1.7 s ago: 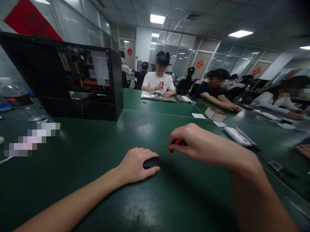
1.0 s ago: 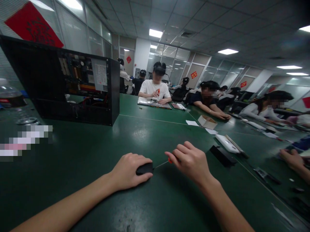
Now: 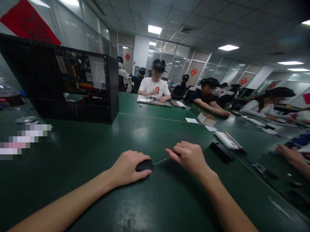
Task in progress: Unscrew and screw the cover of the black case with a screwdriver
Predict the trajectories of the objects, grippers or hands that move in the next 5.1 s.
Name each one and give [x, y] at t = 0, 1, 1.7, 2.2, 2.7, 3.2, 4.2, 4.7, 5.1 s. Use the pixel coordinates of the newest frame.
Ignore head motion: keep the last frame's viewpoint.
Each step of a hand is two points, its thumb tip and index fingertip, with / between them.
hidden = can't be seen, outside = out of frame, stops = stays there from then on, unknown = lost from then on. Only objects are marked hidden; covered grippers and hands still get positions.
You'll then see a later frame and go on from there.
orange and black screwdriver: [169, 158] [163, 161] [156, 158] [151, 157] [151, 156] [152, 155] [150, 155] [155, 156] [153, 155]
black case with green circuit board: [143, 168] [142, 167] [142, 167] [141, 166] [141, 166] [141, 167] [142, 169] [141, 169] [138, 164]
flat black case cover: [143, 164] [143, 163] [142, 163] [142, 163] [142, 161] [142, 162] [142, 162] [142, 158] [133, 143]
left hand: [150, 173]/[151, 162] [149, 171]/[148, 160] [149, 170]/[149, 159] [149, 170]/[149, 158] [149, 171]/[149, 159] [147, 171]/[150, 158] [147, 171]/[151, 157] [147, 164]/[148, 156] [134, 137]/[138, 147]
right hand: [167, 149]/[176, 157] [159, 151]/[164, 163] [151, 157]/[155, 158] [152, 157]/[153, 160] [153, 159]/[150, 156] [154, 158]/[150, 155] [154, 158]/[149, 156] [158, 160]/[155, 157] [154, 158]/[153, 156]

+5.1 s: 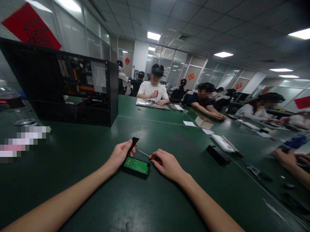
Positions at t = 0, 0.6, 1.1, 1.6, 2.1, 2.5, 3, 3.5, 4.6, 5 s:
black case with green circuit board: [136, 167] [134, 168] [144, 192] [248, 191] [247, 196] stops
flat black case cover: [132, 146] [129, 145] [129, 144] [132, 146] [140, 153] [147, 156] [145, 159] [151, 160] [258, 189] [255, 191]
left hand: [133, 139]/[137, 149] [135, 141]/[137, 146] [136, 143]/[137, 148] [136, 145]/[137, 148] [143, 154]/[140, 158] [143, 155]/[142, 155] [144, 159]/[146, 160] [145, 160]/[146, 161] [144, 158]/[145, 162] [144, 159]/[145, 163]
right hand: [153, 160]/[152, 159] [132, 179]/[133, 160] [147, 202]/[143, 180] [244, 192]/[250, 186] [167, 162]/[165, 149] [155, 157]/[153, 157] [148, 161]/[142, 163] [158, 163]/[153, 160] [253, 187]/[252, 180] [251, 188]/[251, 182]

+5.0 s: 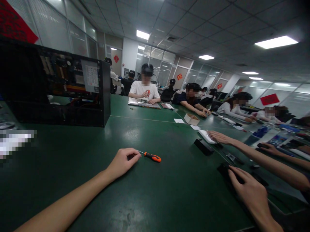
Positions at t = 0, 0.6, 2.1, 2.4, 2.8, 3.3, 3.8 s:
flat black case cover: [232, 173] [225, 169] [221, 168] [221, 168] [221, 168] [221, 168] [230, 166]
right hand: [229, 172]/[229, 167] [229, 172]/[228, 165] [219, 170]/[220, 162] [220, 169]/[220, 162] [218, 171]/[220, 161] [217, 169]/[219, 161] [204, 147]/[209, 145]

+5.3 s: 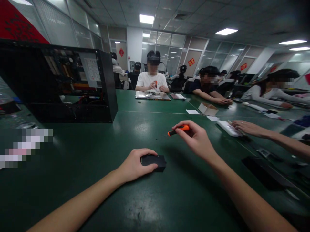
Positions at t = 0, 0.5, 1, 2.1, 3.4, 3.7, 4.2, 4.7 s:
orange and black screwdriver: [173, 132] [163, 136] [165, 136] [157, 147] [160, 147] [159, 145] [158, 148] [164, 153]
left hand: [157, 166]/[158, 156] [157, 163]/[159, 154] [157, 163]/[159, 154] [152, 167]/[154, 158] [92, 119]/[98, 119] [149, 159]/[152, 145] [153, 171]/[157, 155] [153, 168]/[157, 156]
right hand: [175, 131]/[174, 127] [159, 132]/[160, 133] [161, 131]/[162, 133] [159, 146]/[157, 146] [160, 146]/[157, 147] [159, 147]/[156, 147] [156, 144]/[153, 146] [163, 144]/[169, 145]

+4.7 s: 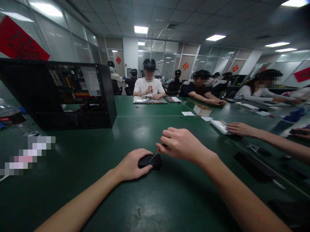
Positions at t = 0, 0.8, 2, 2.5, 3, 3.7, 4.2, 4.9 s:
orange and black screwdriver: [159, 151] [163, 148] [167, 151] [172, 149] [171, 150] [171, 150] [174, 155] [167, 159]
right hand: [158, 144]/[164, 145] [163, 146]/[167, 146] [171, 150]/[164, 148] [172, 148]/[166, 147] [171, 149]/[164, 148] [169, 150]/[163, 149] [169, 158]/[167, 156] [164, 161]/[165, 161]

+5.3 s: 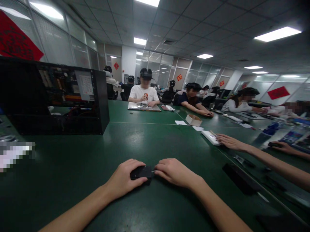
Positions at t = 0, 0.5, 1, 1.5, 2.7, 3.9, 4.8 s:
orange and black screwdriver: [156, 170] [154, 168] hidden hidden [144, 164] [150, 169] [150, 169]
black case with green circuit board: [141, 175] [142, 174] [142, 176] [140, 176] [212, 152] stops
flat black case cover: [141, 171] [141, 170] [140, 171] [140, 171] [124, 148] [145, 158] [216, 142]
left hand: [145, 179]/[146, 168] [145, 178]/[146, 167] [142, 181]/[143, 168] [143, 179]/[144, 167] [121, 143]/[130, 148] [144, 160]/[142, 154] [145, 159]/[148, 158]
right hand: [157, 171]/[159, 172] [156, 169]/[150, 163] [155, 168]/[149, 163] [156, 168]/[149, 162] [152, 168]/[143, 166] [183, 150]/[184, 137] [213, 144]/[213, 139]

